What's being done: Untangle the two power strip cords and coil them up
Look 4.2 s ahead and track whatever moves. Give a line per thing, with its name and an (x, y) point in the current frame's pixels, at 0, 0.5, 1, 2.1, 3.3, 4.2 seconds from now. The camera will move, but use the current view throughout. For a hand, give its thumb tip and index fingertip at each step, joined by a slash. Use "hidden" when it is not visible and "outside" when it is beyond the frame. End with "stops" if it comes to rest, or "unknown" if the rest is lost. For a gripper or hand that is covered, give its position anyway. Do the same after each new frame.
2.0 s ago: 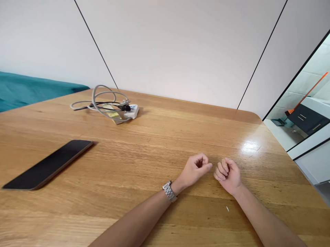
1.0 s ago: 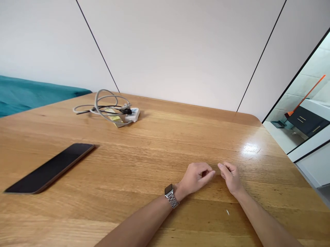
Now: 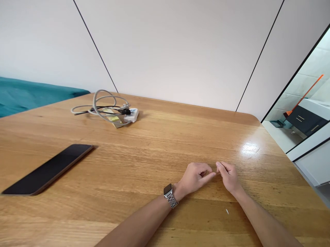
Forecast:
yellowish power strip with black cord: (113, 118) (113, 118) (113, 118) (113, 118) (111, 110) (182, 136)
white power strip with white cord: (131, 115) (131, 115) (131, 115) (131, 115) (129, 113) (195, 145)
left hand: (215, 173)/(211, 177) (213, 173)/(208, 180) (212, 173)/(208, 179) (210, 168)/(204, 175) (128, 120)/(114, 111) (192, 154)/(193, 142)
right hand: (217, 163)/(220, 176) (217, 163)/(223, 176) (214, 163)/(222, 174) (217, 160)/(224, 172) (217, 162)/(226, 174) (218, 160)/(221, 158)

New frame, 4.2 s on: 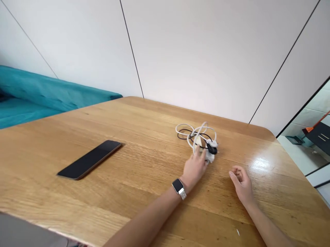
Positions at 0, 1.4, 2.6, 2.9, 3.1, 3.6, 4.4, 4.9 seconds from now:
yellowish power strip with black cord: (200, 144) (229, 175) (232, 178) (231, 178) (230, 177) (228, 168) (230, 162) (231, 165)
white power strip with white cord: (210, 154) (237, 169) (236, 175) (236, 176) (235, 175) (237, 175) (237, 169) (237, 165)
left hand: (204, 162)/(206, 150) (222, 157)/(218, 152) (233, 159)/(226, 150) (232, 160)/(230, 149) (226, 146)/(224, 146) (190, 125)/(197, 128) (188, 111)/(193, 127) (193, 114)/(197, 128)
right hand: (230, 173)/(233, 171) (240, 155)/(239, 151) (231, 151)/(229, 146) (233, 148)/(228, 149) (235, 149)/(228, 147) (230, 152)/(228, 148) (234, 150)/(237, 155) (223, 172)/(229, 160)

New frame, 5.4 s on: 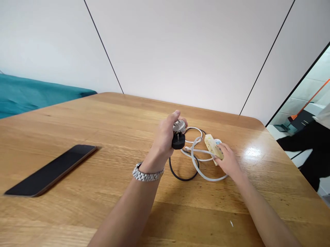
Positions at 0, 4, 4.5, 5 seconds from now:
white power strip with white cord: (218, 146) hidden (148, 125) (149, 125)
left hand: (180, 109)/(184, 125) (225, 192)/(230, 163) (195, 143)/(194, 143) (227, 149)/(224, 149)

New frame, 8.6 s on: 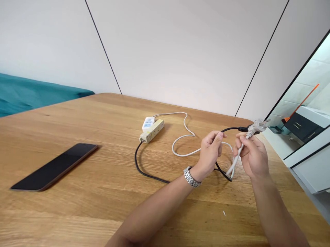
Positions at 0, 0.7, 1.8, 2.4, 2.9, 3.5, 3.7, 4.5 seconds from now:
left hand: (224, 132)/(224, 139) (237, 147)/(236, 153) (228, 137)/(221, 150) (196, 121)/(198, 116) (201, 185)/(190, 195) (199, 182)/(180, 196) (189, 178)/(175, 191) (186, 168)/(173, 187)
right hand: (239, 136)/(238, 138) (239, 138)/(221, 139) (245, 128)/(239, 140) (249, 140)/(244, 147) (232, 145)/(230, 146) (217, 166)/(213, 165) (213, 163)/(208, 165) (220, 159)/(215, 156)

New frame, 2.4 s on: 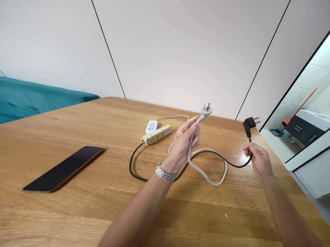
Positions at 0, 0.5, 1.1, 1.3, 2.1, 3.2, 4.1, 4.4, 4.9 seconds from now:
left hand: (199, 125)/(201, 119) (204, 186)/(193, 196) (202, 183)/(184, 196) (192, 179)/(178, 192) (189, 169)/(176, 188) (193, 161)/(192, 169) (218, 132)/(212, 138) (201, 118)/(200, 127) (40, 102)/(56, 112)
right hand: (249, 142)/(244, 149) (233, 147)/(231, 148) (219, 167)/(215, 167) (215, 165)/(210, 166) (221, 161)/(216, 158) (233, 163)/(227, 158) (209, 144)/(207, 143) (197, 149)/(202, 158) (213, 163)/(218, 166)

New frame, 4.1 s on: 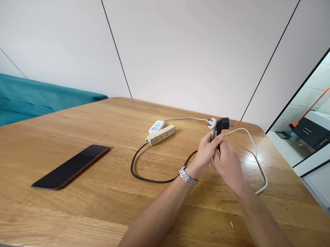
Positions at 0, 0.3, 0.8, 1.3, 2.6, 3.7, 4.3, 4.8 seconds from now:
yellowish power strip with black cord: (161, 135) (162, 135) (162, 136) (168, 134) (169, 136) (168, 137) (170, 130) (172, 137)
white power strip with white cord: (157, 127) (158, 128) (156, 128) (168, 123) (163, 128) (159, 128) (164, 128) (164, 128)
left hand: (225, 134)/(218, 141) (208, 119)/(206, 129) (49, 100)/(63, 111) (156, 101)/(159, 113) (200, 119)/(201, 125) (187, 136)/(186, 137) (186, 119)/(189, 124) (217, 130)/(208, 144)
right hand: (215, 147)/(213, 146) (203, 152)/(207, 161) (219, 166)/(224, 170) (240, 134)/(242, 143) (240, 131)/(237, 138) (261, 145)/(259, 148) (220, 151)/(217, 141) (245, 132)/(241, 143)

